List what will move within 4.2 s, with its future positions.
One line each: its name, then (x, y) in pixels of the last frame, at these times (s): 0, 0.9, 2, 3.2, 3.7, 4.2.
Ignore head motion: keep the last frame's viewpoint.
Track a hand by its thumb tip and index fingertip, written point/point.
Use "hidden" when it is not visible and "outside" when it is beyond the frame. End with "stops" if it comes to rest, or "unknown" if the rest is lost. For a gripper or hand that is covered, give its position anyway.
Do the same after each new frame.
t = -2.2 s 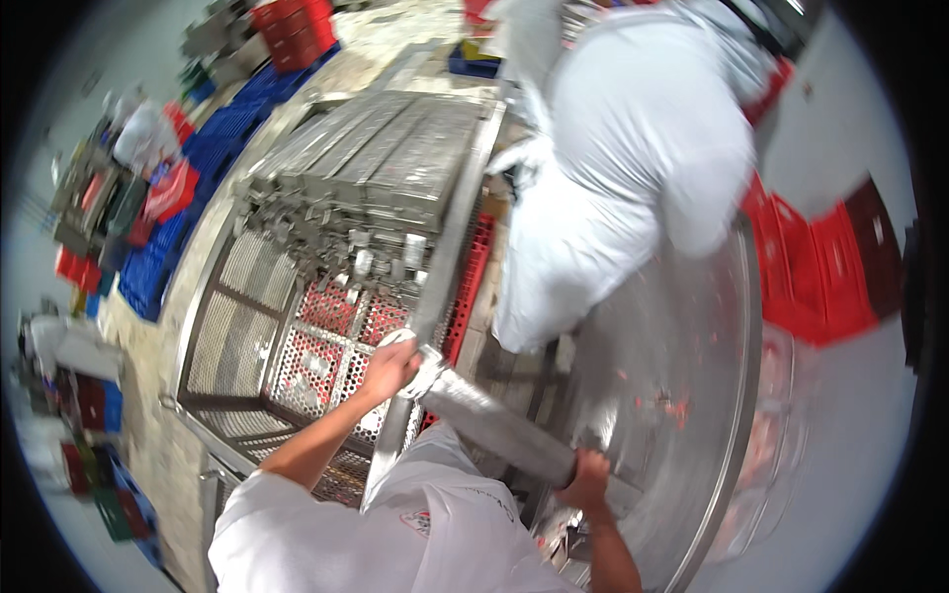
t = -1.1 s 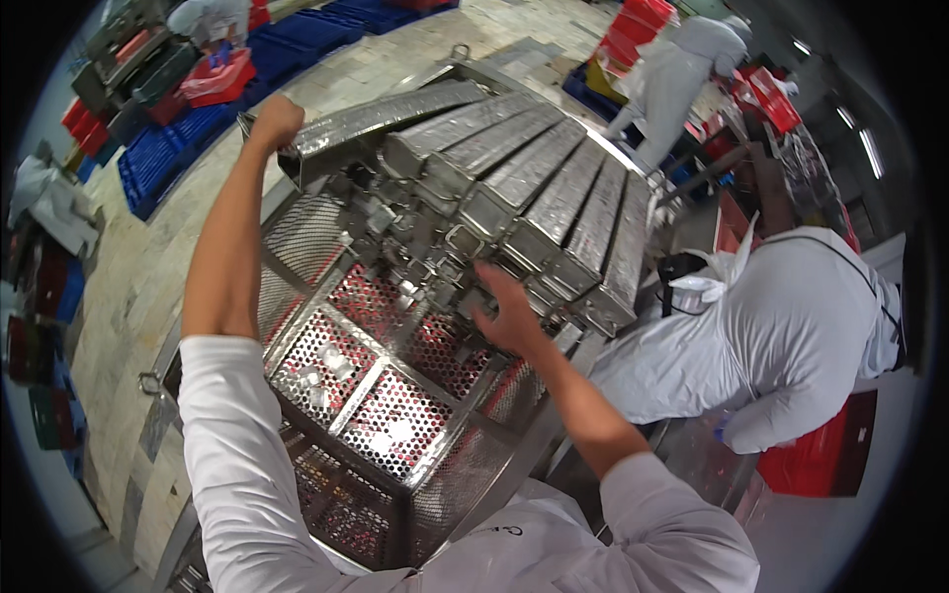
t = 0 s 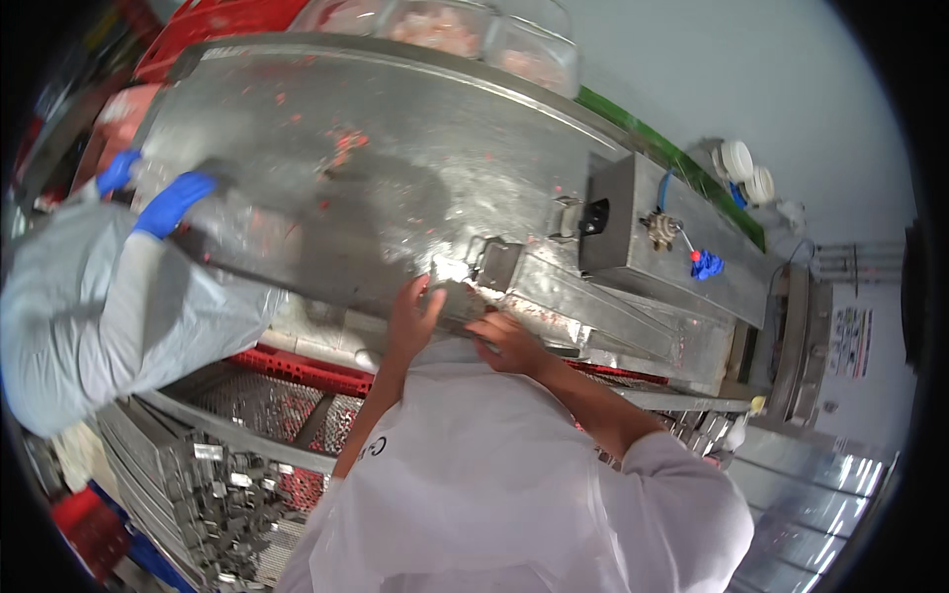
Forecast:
long steel ham mold: (571, 338) (449, 201) (476, 176) (486, 197) (486, 197) (470, 186)
long steel ham mold: hidden hidden hidden (535, 533) (583, 488) (614, 444)
valve lever with red knob: (688, 243) (688, 243) (688, 243) (633, 156) (680, 249) (690, 253)
left hand: (429, 296)/(419, 283) (346, 135)/(337, 142) (534, 212)/(537, 177) (635, 156)/(634, 131) (692, 261)/(701, 243) (618, 250)/(629, 231)
right hand: (483, 341)/(475, 325) (571, 254)/(569, 267) (624, 239)/(637, 221) (483, 525)/(483, 528) (550, 469)/(540, 481) (659, 449)/(663, 449)

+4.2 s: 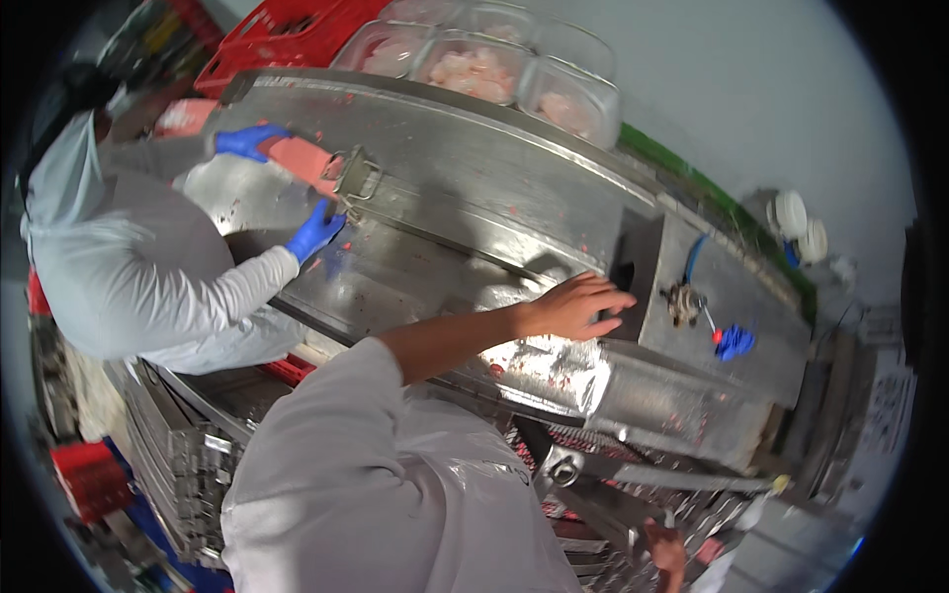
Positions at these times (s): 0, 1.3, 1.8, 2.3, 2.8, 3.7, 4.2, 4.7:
long steel ham mold: (474, 245) (465, 248) (453, 245) (383, 182) (337, 224) outside (183, 548) (167, 517)
long steel ham mold: (611, 511) (534, 359) (512, 355) (512, 355) (512, 355) hidden hidden hidden
left hand: (617, 324)/(632, 303) (350, 182)/(326, 168) (339, 168)/(320, 182) (294, 100)/(280, 123) (147, 275)/(174, 295) outside outside (220, 589)/(219, 586)
right hand: (646, 530)/(652, 529) (437, 302)/(443, 273) (485, 263)/(496, 219) (426, 230)/(444, 183) (420, 259)/(415, 197) outside (200, 532)/(179, 516) (201, 540)/(181, 530)

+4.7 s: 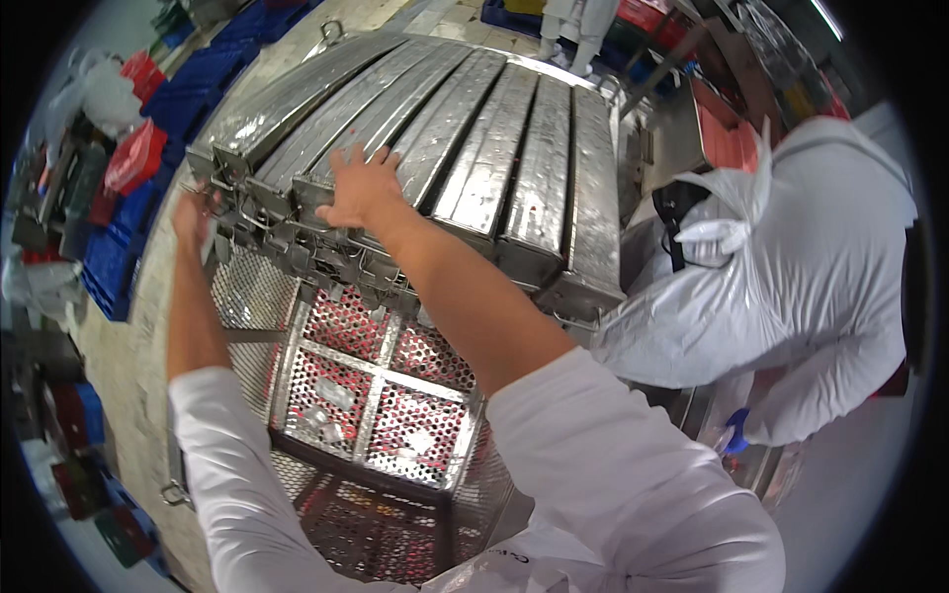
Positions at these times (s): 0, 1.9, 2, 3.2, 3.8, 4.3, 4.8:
long steel ham mold: (294, 95) (695, 549) (696, 549) (704, 546) stops
left hand: (167, 208)/(174, 205) (734, 489)/(748, 467) (735, 489)/(748, 466) outside outside outside outside
right hand: (296, 226)/(304, 163) outside outside outside (374, 540)/(368, 537) (421, 586)/(415, 574) outside

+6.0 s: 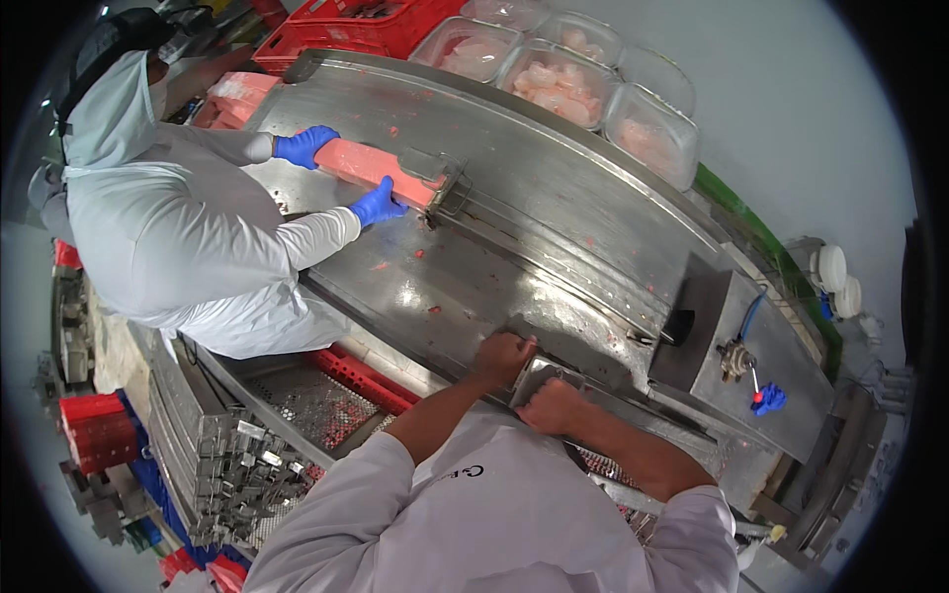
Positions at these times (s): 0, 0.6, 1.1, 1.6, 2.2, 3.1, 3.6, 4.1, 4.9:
long steel ham mold: (552, 264) (554, 258) (540, 241) (473, 192) (342, 421) (380, 454) (400, 420) stops
long steel ham mold: (623, 423) (599, 405) (599, 405) (599, 405) (599, 405) hidden hidden hidden hidden
left hand: (536, 340)/(516, 353) (468, 226)/(449, 196) (424, 155)/(420, 160) (363, 98)/(356, 105) (239, 483)/(235, 478) (403, 459)/(389, 469) (419, 427)/(402, 437) (434, 433)/(415, 442) (420, 436)/(410, 433)
right hand: (525, 416)/(539, 415) (561, 290)/(582, 242) (552, 288)/(574, 238) (489, 249)/(513, 199) (398, 412)/(357, 378) (326, 457)/(311, 451) (328, 462)/(321, 452) (324, 464)/(320, 457) (326, 469)/(315, 463)

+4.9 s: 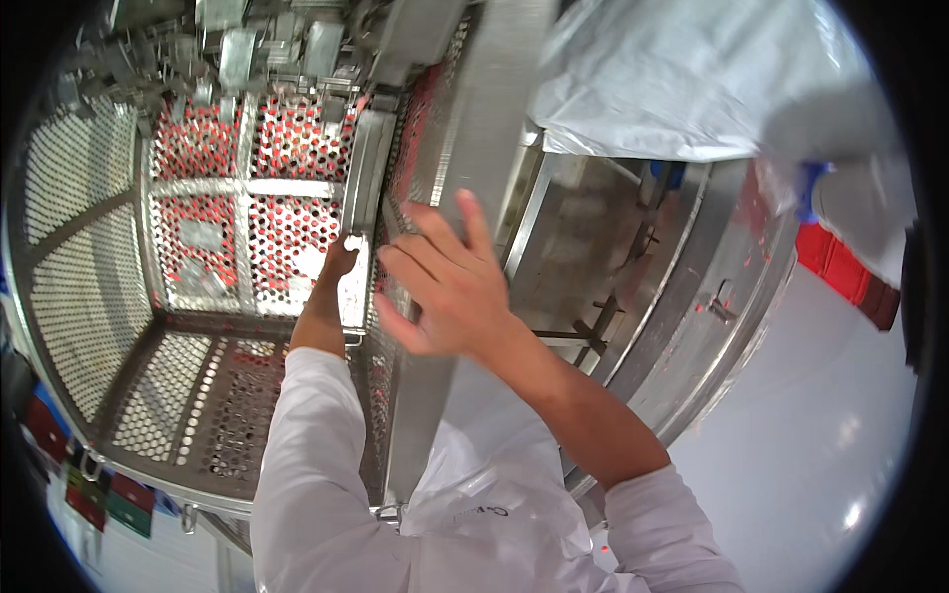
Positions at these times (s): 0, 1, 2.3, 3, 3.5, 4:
long steel ham mold: hidden (549, 484) (661, 407) (664, 427) stops
long steel ham mold: hidden hidden hidden (311, 545) (252, 452) (334, 536)
valve lever with red knob: (594, 553) (594, 553) (594, 553) (618, 537) (644, 525) (619, 539)
left hand: (359, 248)/(351, 227) (635, 430)/(631, 430) (694, 367)/(722, 356) (616, 521)/(628, 511) (653, 521)/(663, 511) (629, 535)/(637, 530)
right hand: (391, 293)/(391, 257) (493, 536)/(477, 533) (630, 514)/(628, 519) (392, 508)/(379, 507) (244, 406)/(241, 403) (368, 500)/(360, 483)

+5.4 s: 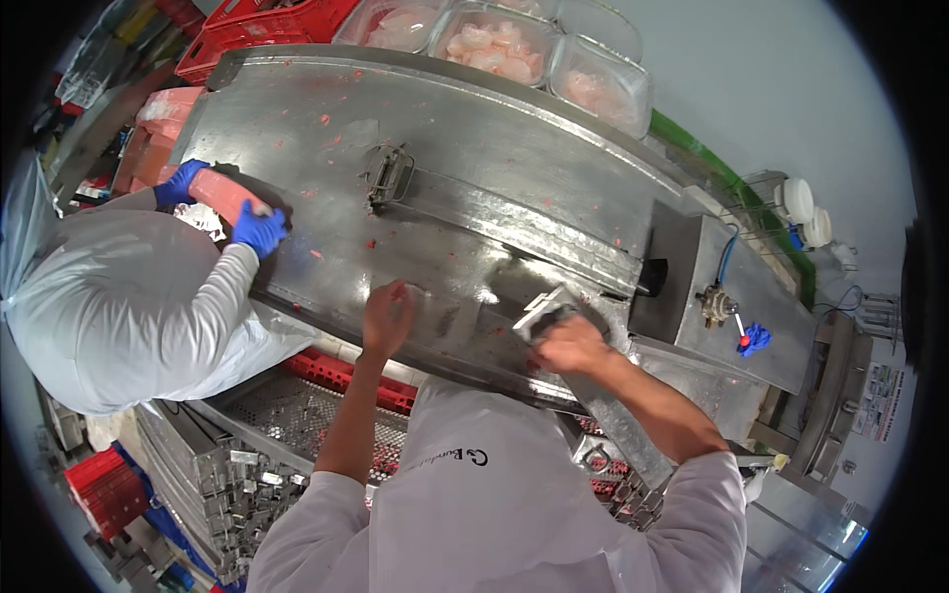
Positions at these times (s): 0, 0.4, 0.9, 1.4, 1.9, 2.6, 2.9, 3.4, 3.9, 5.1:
long steel ham mold: (519, 227) (515, 231) (490, 231) (480, 207) (390, 171) (381, 445) (350, 470) (403, 428) (403, 421) hidden
long steel ham mold: (608, 408) (569, 372) (543, 358) (543, 358) (543, 358) hidden hidden hidden hidden (551, 333)
left hand: (409, 299)/(402, 282) (425, 202)/(412, 177) (342, 155)/(335, 150) (349, 151)/(348, 155) (239, 81)/(236, 79) (381, 499)/(329, 492) (385, 510)/(365, 515) (411, 449)/(397, 461) (410, 439)/(399, 438) (446, 242)/(435, 259)
right hand: (536, 355)/(550, 354) (462, 387)/(468, 389) (504, 258)/(518, 205) (516, 249)/(520, 201) (428, 223)/(442, 161) (374, 472)/(338, 481) (341, 498)/(315, 507) (327, 472)/(309, 465) (327, 476)/(313, 470) (664, 375)/(657, 383)

